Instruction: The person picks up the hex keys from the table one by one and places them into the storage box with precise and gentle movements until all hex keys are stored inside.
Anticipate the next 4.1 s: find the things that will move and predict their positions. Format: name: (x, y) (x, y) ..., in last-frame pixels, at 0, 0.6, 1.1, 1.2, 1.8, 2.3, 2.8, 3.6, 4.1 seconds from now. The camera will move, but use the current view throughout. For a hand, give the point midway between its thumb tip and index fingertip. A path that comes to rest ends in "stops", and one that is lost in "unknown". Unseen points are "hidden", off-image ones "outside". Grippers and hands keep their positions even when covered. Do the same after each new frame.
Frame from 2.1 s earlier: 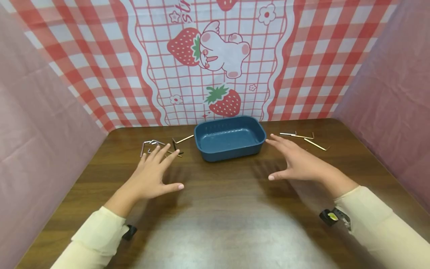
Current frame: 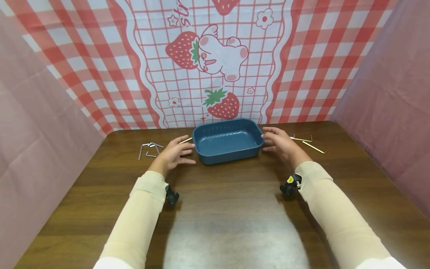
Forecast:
blue plastic storage box: (228, 142) (227, 142) (226, 143) (225, 145) (226, 151) (227, 161) (229, 170) (229, 177) (229, 177)
left hand: (195, 140) (199, 142) (195, 144) (194, 145) (193, 151) (192, 161) (193, 170) (192, 176) (192, 177)
right hand: (265, 132) (264, 135) (264, 138) (265, 140) (267, 147) (270, 158) (273, 167) (274, 175) (273, 175)

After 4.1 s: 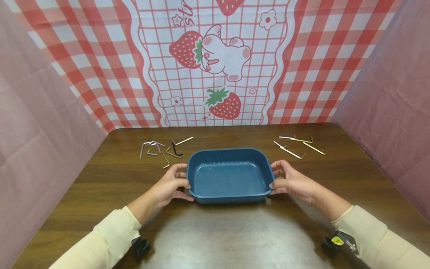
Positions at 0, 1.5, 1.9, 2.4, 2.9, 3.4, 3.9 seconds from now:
left hand: (192, 175) (183, 163) (176, 158) (165, 157) (163, 160) (174, 162) (171, 159)

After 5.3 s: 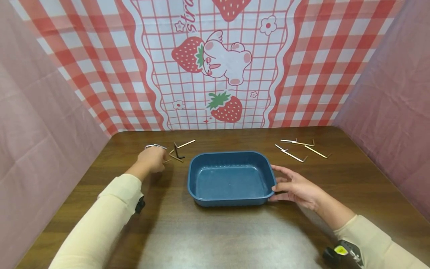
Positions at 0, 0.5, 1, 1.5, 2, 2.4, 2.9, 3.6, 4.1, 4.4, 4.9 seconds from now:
gold hex key: (166, 161) (170, 160) (183, 156) (204, 164) (224, 172) (232, 176) (234, 176) (236, 179) stops
left hand: (168, 165) (175, 160) (188, 157) (206, 165) (226, 171) (234, 175) (236, 172) (239, 174) (237, 172) (233, 168) (219, 155)

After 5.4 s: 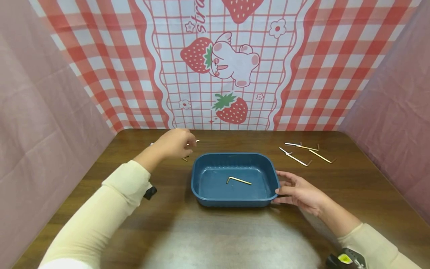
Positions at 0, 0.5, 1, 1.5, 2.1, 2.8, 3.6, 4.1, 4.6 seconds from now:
left hand: (197, 149) (171, 147) (159, 148) (155, 148) (154, 146) (157, 150) (152, 152) (150, 150) (155, 144)

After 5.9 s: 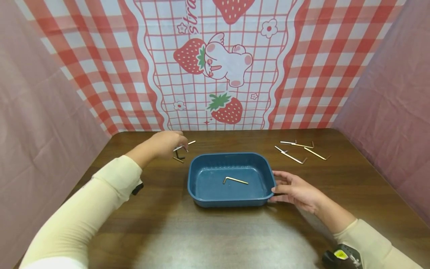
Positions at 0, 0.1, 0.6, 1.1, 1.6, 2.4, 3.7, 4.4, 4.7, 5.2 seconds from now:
silver hex key: (177, 149) (181, 150) (207, 157) (232, 165) (239, 169) (235, 176) stops
left hand: (184, 151) (188, 152) (210, 160) (234, 167) (244, 170) (244, 173) (212, 152) (179, 146) (170, 150) (163, 157)

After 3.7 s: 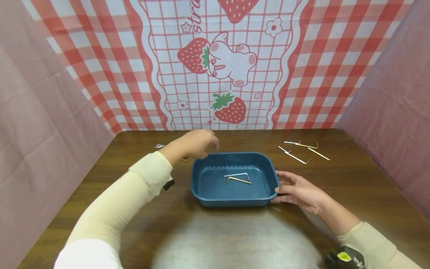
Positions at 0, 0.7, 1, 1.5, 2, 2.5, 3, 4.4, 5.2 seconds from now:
small silver hex key: (158, 156) (158, 156) hidden hidden hidden hidden hidden hidden (222, 167)
left hand: (216, 152) (182, 146) (173, 149) (166, 157) (165, 157) (161, 157) (164, 157) (195, 153) (221, 168)

